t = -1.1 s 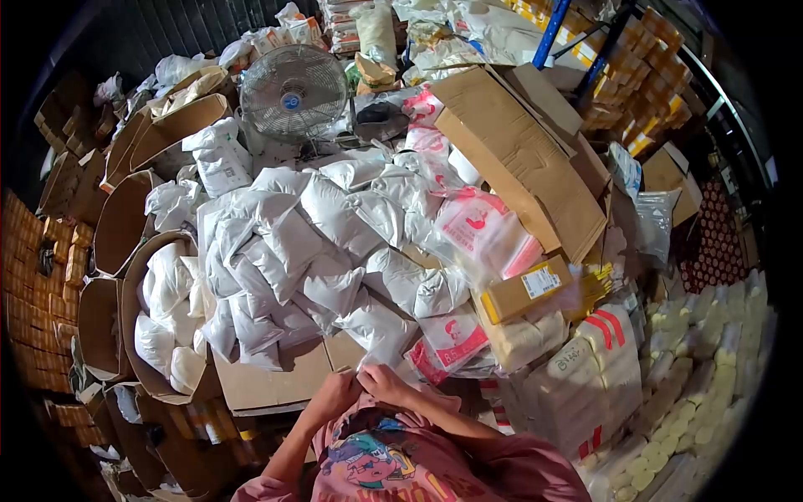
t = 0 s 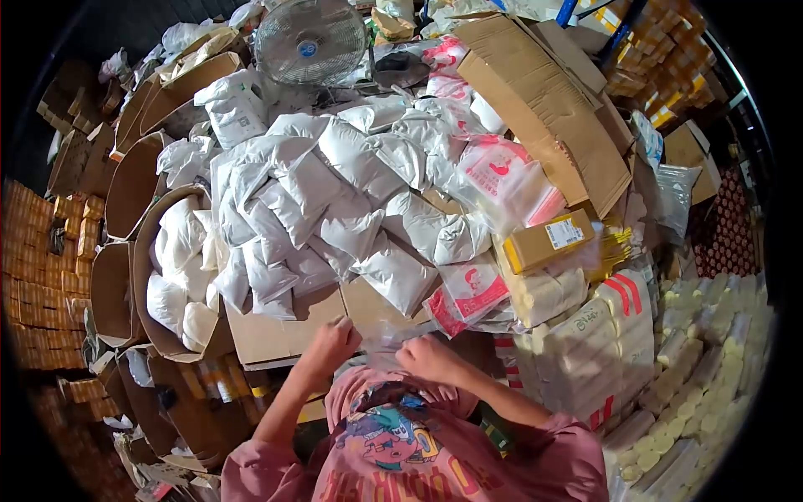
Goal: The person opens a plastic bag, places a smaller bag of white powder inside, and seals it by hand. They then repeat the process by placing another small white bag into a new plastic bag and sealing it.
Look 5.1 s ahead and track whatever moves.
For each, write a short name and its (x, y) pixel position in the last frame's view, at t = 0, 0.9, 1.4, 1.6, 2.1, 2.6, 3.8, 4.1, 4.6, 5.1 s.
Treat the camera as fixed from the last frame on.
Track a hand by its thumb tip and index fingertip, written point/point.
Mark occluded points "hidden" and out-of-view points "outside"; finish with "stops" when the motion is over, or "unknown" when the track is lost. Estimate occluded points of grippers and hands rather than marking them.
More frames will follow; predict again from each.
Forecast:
clear plastic zip bag: (380, 345) (394, 345) (425, 341) (432, 343) (419, 326) (420, 325) (442, 307) (421, 320) (374, 363) (375, 361)
small bag of white powder: (398, 274) (398, 274) (398, 274) (398, 274) (398, 274) (398, 274) (396, 277) (389, 280) (376, 322) (377, 321)
left hand: (355, 333)/(349, 333) (375, 349)/(367, 347) (409, 368)/(401, 364) (407, 369)/(404, 367) (386, 332)/(388, 325) (377, 338)/(375, 341) (410, 307)/(412, 314) (387, 315)/(390, 322) (353, 352)/(352, 357) (362, 363)/(358, 356)
right hand: (399, 350)/(408, 354) (409, 325)/(412, 319) (444, 325)/(449, 324) (454, 322)/(457, 318) (455, 312)/(465, 304) (474, 307)/(476, 315) (432, 278)/(432, 263) (418, 293)/(426, 293) (395, 360)/(402, 360) (400, 354)/(401, 350)

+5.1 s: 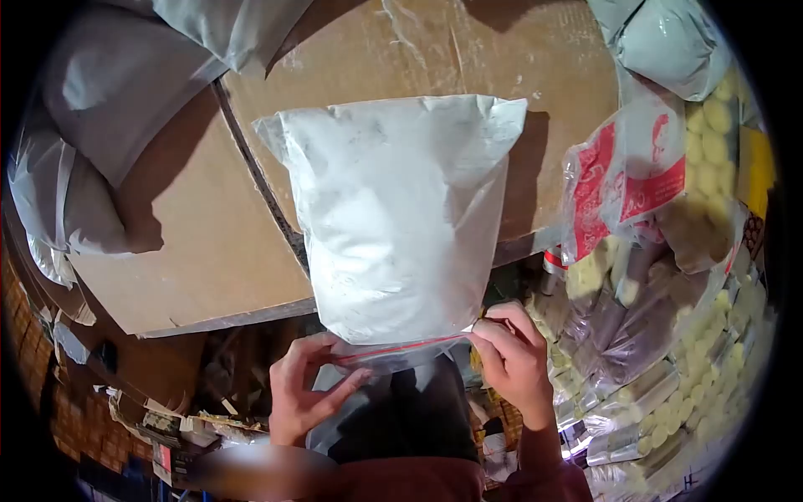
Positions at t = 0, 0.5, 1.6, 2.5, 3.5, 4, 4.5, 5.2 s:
clear plastic zip bag: (401, 369) (399, 375) (429, 383) (430, 413) (383, 456) outside outside (393, 495)
small bag of white powder: (397, 220) (389, 215) (378, 175) (369, 265) (330, 470) hidden outside (388, 475)
left hand: (360, 367)/(341, 347) (344, 346)/(339, 339) (318, 253)/(300, 272) (271, 264)/(266, 271) (313, 442)/(307, 396) outside (194, 489)/outside outside
right hand: (473, 334)/(478, 326) (467, 333)/(481, 331) (480, 199)/(523, 235) (449, 201)/(492, 221) (455, 406)/(438, 381) outside outside (520, 458)/(477, 448)

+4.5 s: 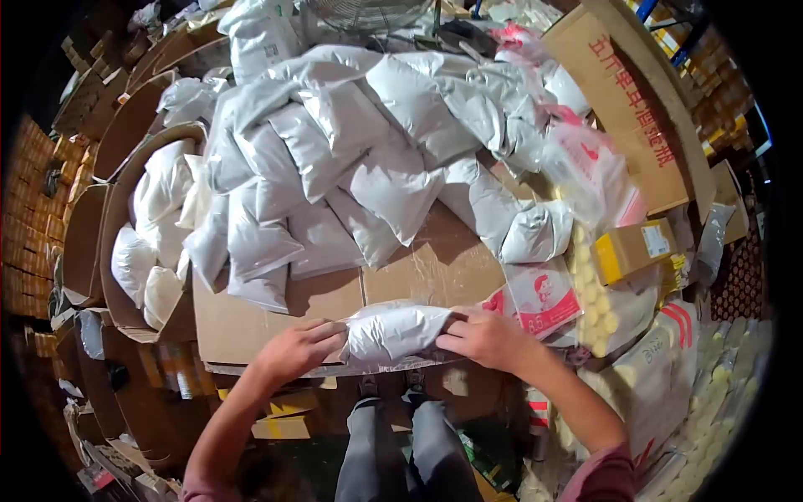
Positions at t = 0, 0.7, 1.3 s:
clear plastic zip bag: (395, 339) (403, 350) (398, 369)
small bag of white powder: (395, 334) (402, 348) (398, 365)
left hand: (328, 349)/(343, 337) (354, 364)/(388, 343) (336, 384)/(334, 381)
right hand: (455, 344)/(444, 341) (437, 339)/(424, 331) (459, 360)/(457, 356)

